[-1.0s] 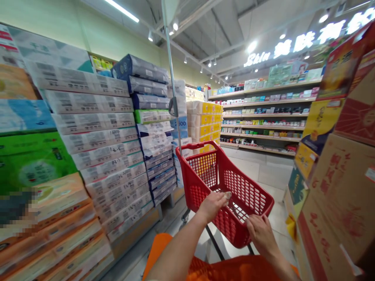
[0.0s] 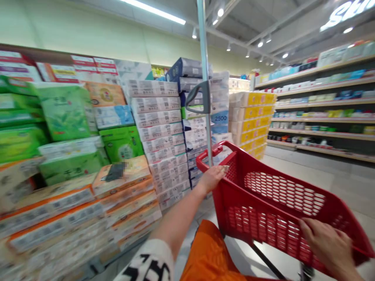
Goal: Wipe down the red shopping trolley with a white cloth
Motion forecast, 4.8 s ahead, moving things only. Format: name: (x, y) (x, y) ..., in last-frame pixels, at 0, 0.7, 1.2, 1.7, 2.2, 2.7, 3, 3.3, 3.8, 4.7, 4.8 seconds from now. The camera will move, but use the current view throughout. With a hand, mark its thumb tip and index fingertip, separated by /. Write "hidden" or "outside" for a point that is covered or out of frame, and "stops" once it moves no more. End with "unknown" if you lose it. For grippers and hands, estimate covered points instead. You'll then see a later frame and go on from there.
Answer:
red shopping trolley: (278, 207) (268, 202) (270, 202) (276, 210) (263, 203) (263, 204) (263, 203) (263, 202) (271, 204) (272, 207) (273, 209)
white cloth: (226, 168) (247, 181) (253, 187) (227, 176) (257, 200) (334, 240) (292, 215) (353, 243) (301, 213) (218, 125) (215, 114)
left hand: (234, 180)/(239, 176) (239, 186)/(246, 183) (250, 192)/(255, 187) (219, 183)/(226, 175) (222, 183)/(231, 175) (226, 187)/(234, 176) (227, 187)/(234, 176) (229, 190)/(235, 176) (228, 193)/(233, 177) (204, 173)/(213, 163) (205, 174)/(213, 163)
right hand: (310, 229)/(310, 230) (309, 222)/(308, 226) (307, 222)/(304, 221) (228, 185)/(226, 172) (256, 205)/(258, 192) (325, 231)/(322, 221) (298, 219)/(293, 207) (337, 237)/(332, 220) (300, 219)/(294, 204) (218, 142)/(214, 135) (215, 134)/(211, 129)

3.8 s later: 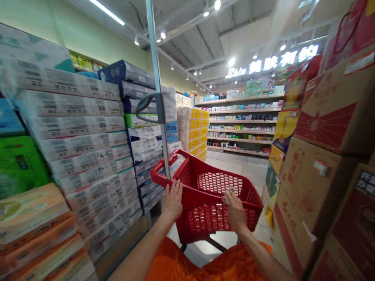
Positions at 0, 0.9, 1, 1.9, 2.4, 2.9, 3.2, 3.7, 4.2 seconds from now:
red shopping trolley: (211, 197) (212, 199) (213, 201) (212, 191) (212, 192) (215, 192) stops
white cloth: (227, 196) (165, 136) (162, 126) (159, 130) (160, 141) (180, 177) (205, 187) (201, 184) (187, 213)
left hand: (179, 201)/(182, 184) (153, 189)/(162, 175) (153, 189)/(162, 176) (150, 191)/(162, 176) (149, 190)/(161, 176) (154, 192)/(165, 177) (164, 186)/(171, 175) (167, 187)/(174, 175) (166, 201)/(174, 187)
right hand: (227, 200)/(223, 191) (166, 152)/(162, 147) (163, 145)/(159, 140) (161, 148)/(156, 144) (162, 159)/(159, 155) (177, 181)/(175, 175) (203, 186)/(199, 184) (203, 184)/(196, 180) (186, 212)/(182, 210)

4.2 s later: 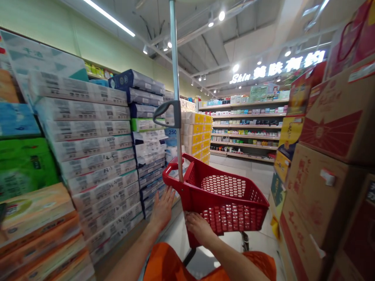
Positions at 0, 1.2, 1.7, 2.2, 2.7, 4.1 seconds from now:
red shopping trolley: (218, 199) (216, 198) (214, 196) (210, 194) (209, 194) (212, 198)
white cloth: (187, 219) (224, 208) (237, 216) (249, 213) (243, 217) (226, 209)
left hand: (166, 205)/(175, 191) (209, 216)/(215, 202) (222, 218)/(227, 203) (214, 211)/(220, 198) (234, 218)/(235, 209) (204, 220)/(209, 207)
right hand: (186, 218)/(181, 216) (223, 215)/(217, 209) (241, 221)/(234, 213) (252, 217)/(248, 210) (249, 221)/(245, 211) (229, 219)/(221, 210)

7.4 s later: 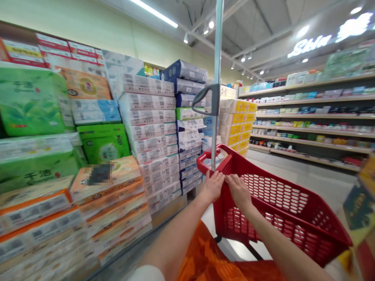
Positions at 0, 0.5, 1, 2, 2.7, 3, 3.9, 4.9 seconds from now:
red shopping trolley: (272, 205) (256, 199) (256, 199) (261, 196) (264, 192) (264, 192) (248, 186) (248, 186)
white cloth: (227, 179) (259, 197) (279, 202) (247, 183) (240, 161) (237, 149) (257, 177) (258, 176)
left hand: (220, 184)/(225, 176) (224, 189)/(230, 178) (226, 191)/(231, 179) (239, 200)/(240, 182) (213, 175)/(216, 170) (225, 179)/(226, 176) (259, 192)/(253, 181) (266, 182)/(265, 171)
right hand: (231, 184)/(227, 178) (268, 205)/(258, 195) (292, 213)/(281, 200) (251, 186)/(245, 180) unknown

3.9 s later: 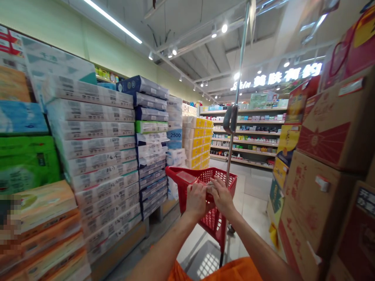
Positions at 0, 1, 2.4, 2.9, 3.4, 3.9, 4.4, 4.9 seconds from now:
red shopping trolley: (204, 197) (204, 197) (207, 192) (207, 193) (211, 193) (207, 194) (206, 192) (208, 195)
white cloth: (210, 187) (212, 186) (184, 179) (198, 181) (199, 178) (202, 182) (212, 186) (232, 182)
left hand: (212, 200)/(208, 191) (217, 190)/(216, 180) (185, 179)/(188, 178) (200, 180)/(203, 179) (201, 179)/(204, 177) (192, 185)/(190, 177) (193, 186)/(192, 178) (199, 187)/(196, 179)
right hand: (213, 188)/(208, 181) (212, 193)/(215, 172) (227, 192)/(224, 176) (228, 194)/(224, 177) (229, 191)/(228, 175) (206, 186)/(203, 178) (216, 187)/(212, 178) (244, 182)/(239, 173)

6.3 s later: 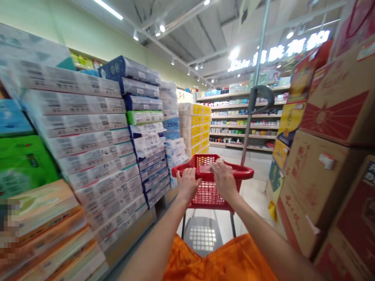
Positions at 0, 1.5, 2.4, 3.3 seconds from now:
left hand: (200, 177)/(196, 168) (198, 173)/(196, 166) (216, 169)/(218, 162) (216, 171)/(218, 166)
right hand: (217, 171)/(212, 164) (213, 174)/(205, 166) (232, 169)/(228, 158) (227, 172)/(227, 161)

